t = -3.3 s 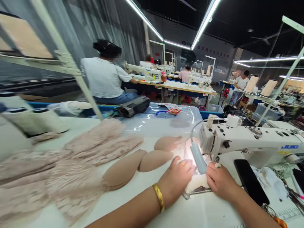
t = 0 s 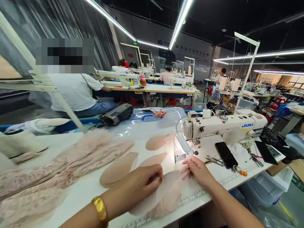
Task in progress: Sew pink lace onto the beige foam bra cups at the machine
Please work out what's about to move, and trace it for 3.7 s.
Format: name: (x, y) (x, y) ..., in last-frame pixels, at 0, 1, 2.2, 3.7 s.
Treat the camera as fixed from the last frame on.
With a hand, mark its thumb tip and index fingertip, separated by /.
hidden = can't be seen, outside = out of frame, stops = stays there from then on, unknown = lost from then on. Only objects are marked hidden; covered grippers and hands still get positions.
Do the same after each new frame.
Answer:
pink lace piece: (164, 193) (162, 168) (161, 175) (169, 164)
left hand: (161, 176)/(156, 184) (164, 178)/(162, 183) (175, 167)/(178, 172) (182, 157)/(184, 161)
right hand: (187, 158)/(184, 165) (179, 168)/(175, 174) (191, 165)/(183, 166) (195, 162)/(192, 164)

